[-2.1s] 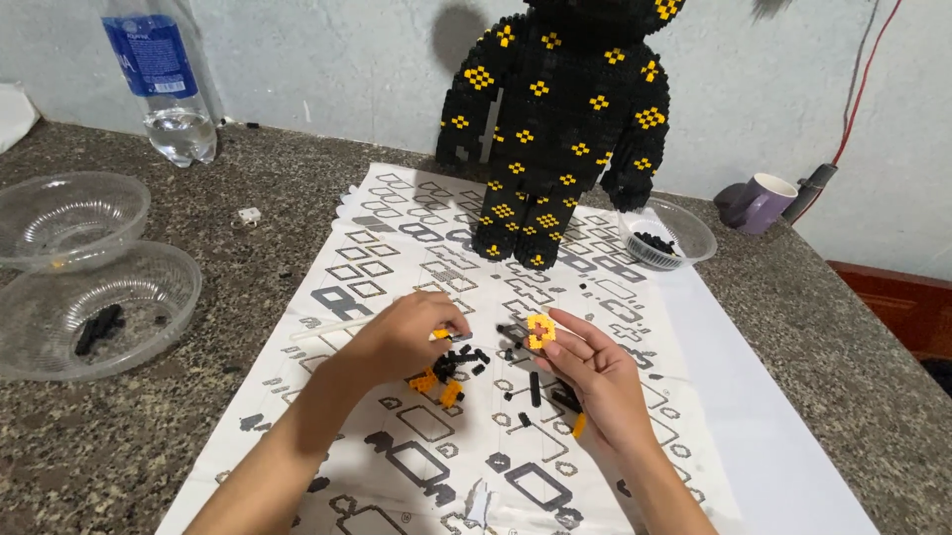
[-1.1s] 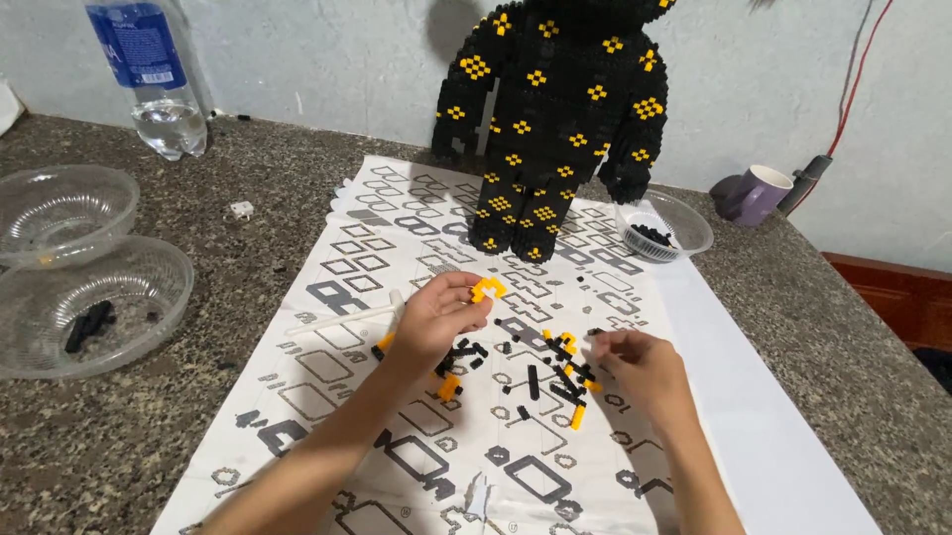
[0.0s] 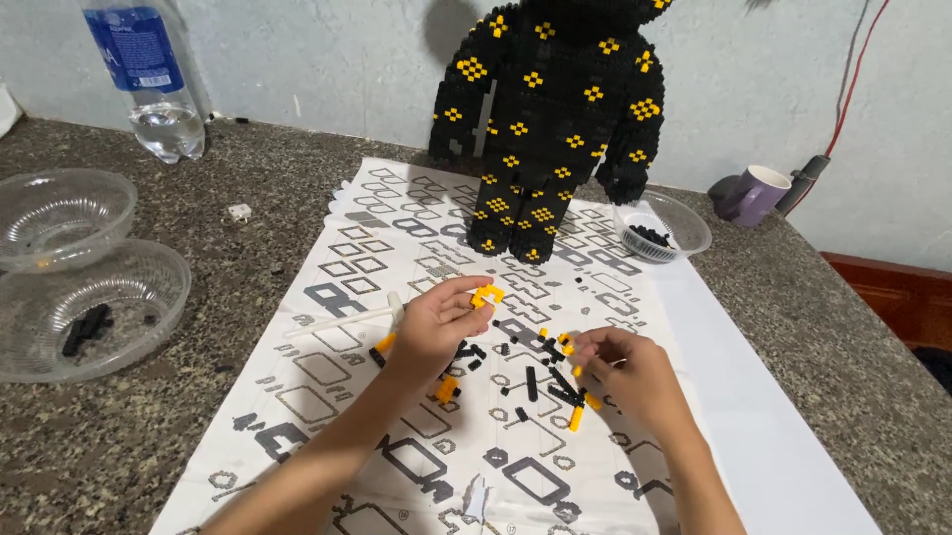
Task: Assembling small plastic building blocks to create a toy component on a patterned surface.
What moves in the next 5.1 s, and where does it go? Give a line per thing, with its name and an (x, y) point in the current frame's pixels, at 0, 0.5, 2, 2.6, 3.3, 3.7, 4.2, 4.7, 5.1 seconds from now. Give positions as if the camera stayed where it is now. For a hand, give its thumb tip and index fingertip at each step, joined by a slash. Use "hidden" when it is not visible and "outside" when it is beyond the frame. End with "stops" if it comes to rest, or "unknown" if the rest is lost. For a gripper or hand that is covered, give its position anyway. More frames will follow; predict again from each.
yellow ring-shaped block assembly: (488, 296) (499, 305) (523, 334) (525, 333) (499, 309) (422, 255) (423, 324) (412, 351) (477, 345)
tiny yellow brick: (568, 349) (567, 348) hidden hidden (584, 320) (553, 338) (502, 369) (499, 369) (511, 349)
left hand: (493, 314)/(488, 285) (495, 314)/(494, 288) (524, 350)/(531, 319) (524, 349)/(531, 317) (510, 324)/(503, 299) (428, 256)/(423, 237) (429, 342)/(437, 335) (416, 392)/(426, 381) (507, 354)/(522, 338)
right hand: (580, 367)/(572, 350) (574, 364)/(567, 337) (542, 345)/(540, 332) (540, 350)/(542, 317) (586, 334)/(592, 307) (556, 347)/(549, 329) (509, 377)/(490, 361) (512, 368)/(502, 355) (518, 356)/(510, 331)

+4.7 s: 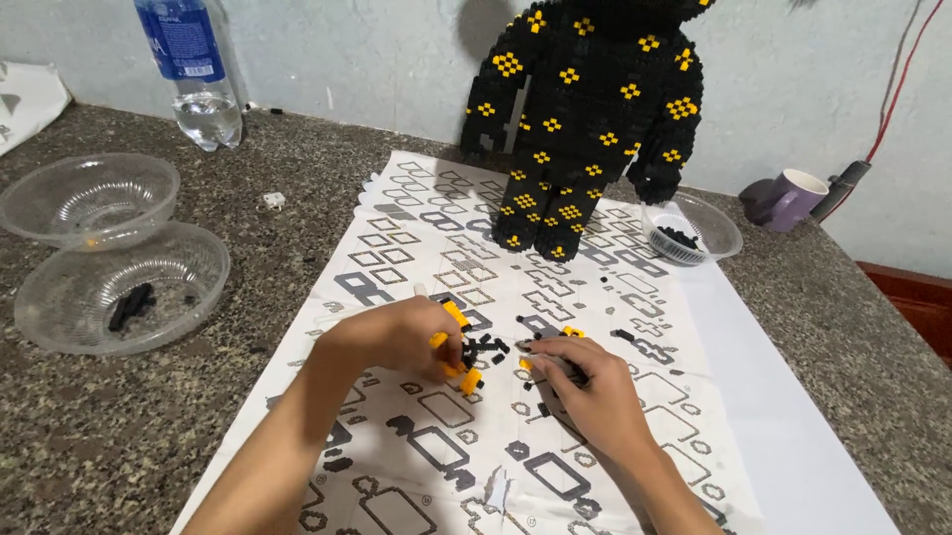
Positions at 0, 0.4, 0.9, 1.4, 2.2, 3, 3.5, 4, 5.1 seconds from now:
yellow ring-shaped block assembly: (439, 342) (504, 339) (512, 343) (517, 348) (512, 318) (540, 335) (541, 332) (546, 343) (545, 340)
tiny yellow brick: (525, 364) (538, 344) (551, 341) (553, 345) hidden hidden hidden hidden hidden
small yellow block piece: hidden (530, 338) (546, 339) (547, 354) (548, 379) stops
left hand: (442, 382)/(451, 372) (535, 349)/(549, 334) (550, 343)/(565, 333) (556, 345)/(566, 333) (544, 333)/(548, 292) (548, 327)/(552, 317) (545, 327)/(548, 313) (555, 338)/(558, 326) (549, 331)/(556, 324)
right hand: (538, 364)/(528, 350) (545, 351)/(537, 327) (558, 352)/(553, 334) (553, 361)/(548, 343) (568, 337)/(559, 327) (561, 343)/(558, 326) (562, 338)/(555, 335) (568, 337)/(556, 323) (570, 343)/(566, 316)

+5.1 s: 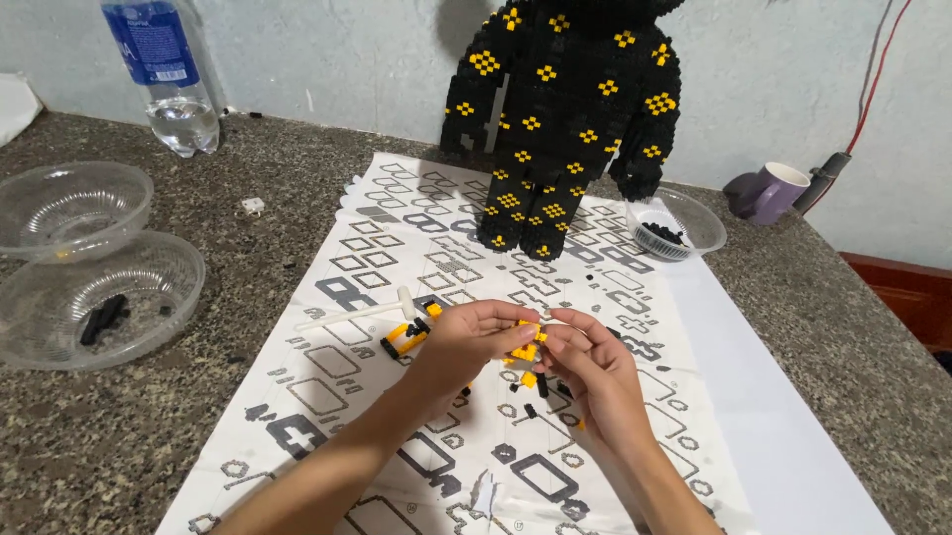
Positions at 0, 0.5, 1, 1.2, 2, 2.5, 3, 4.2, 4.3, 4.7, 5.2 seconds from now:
yellow ring-shaped block assembly: (528, 340) (529, 341) (527, 342) (525, 343) (506, 323) (514, 323) (520, 335) stops
left hand: (531, 331)/(539, 324) (533, 332)/(538, 324) (530, 331)/(535, 325) (532, 332)/(536, 330) (514, 317)/(516, 309) (520, 318)/(525, 312) (527, 326)/(525, 319) stops
right hand: (552, 342)/(549, 315) (551, 341)/(547, 313) (549, 342)/(544, 315) (547, 344)/(544, 314) (538, 352)/(534, 326) (530, 348)/(531, 331) (537, 343)/(541, 324) (538, 351)/(542, 321) stops

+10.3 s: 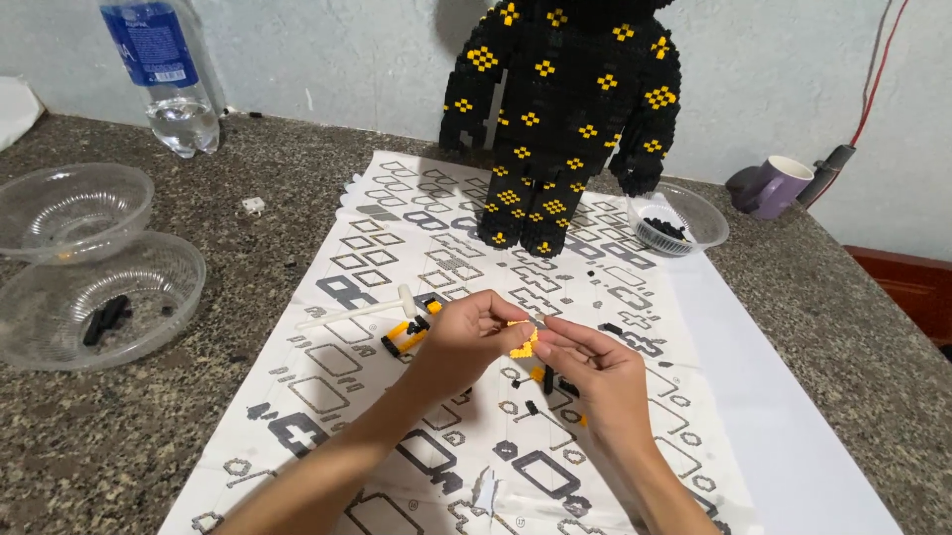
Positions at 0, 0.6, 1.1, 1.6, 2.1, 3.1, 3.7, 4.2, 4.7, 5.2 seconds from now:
yellow ring-shaped block assembly: (522, 340) (523, 342) (523, 342) (522, 342) (524, 341) (527, 323) stops
left hand: (530, 327)/(528, 330) (529, 327)/(527, 329) (530, 327)/(528, 331) (529, 326)/(527, 330) (531, 326)/(530, 327) (532, 339)/(541, 315) stops

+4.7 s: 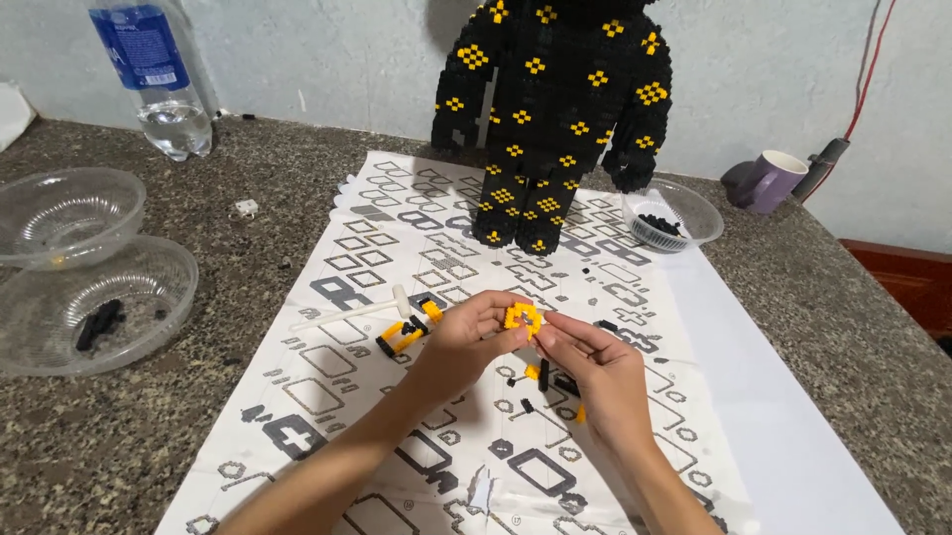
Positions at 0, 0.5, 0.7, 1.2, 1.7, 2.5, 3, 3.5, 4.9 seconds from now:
yellow ring-shaped block assembly: (524, 318) (522, 318) (522, 318) (522, 319) (523, 319) (520, 318) (515, 330) (493, 363) (498, 383)
small white plastic hammer: (354, 311) (354, 311) (354, 311) (354, 311) (354, 311) (354, 311) (354, 311) (354, 311) (467, 380)
left hand: (526, 331)/(531, 308) (526, 331)/(531, 308) (526, 332)/(529, 308) (527, 332)/(530, 309) (527, 332)/(530, 309) (531, 328)/(531, 310) (524, 328)/(531, 316) (502, 351)/(502, 317) (473, 363)/(454, 390)
right hand: (544, 339)/(543, 316) (544, 339)/(543, 315) (544, 338)/(544, 315) (545, 338)/(543, 315) (546, 338)/(542, 315) (543, 336)/(542, 312) (533, 347)/(535, 313) (518, 370)/(518, 329) (503, 397)/(503, 329)

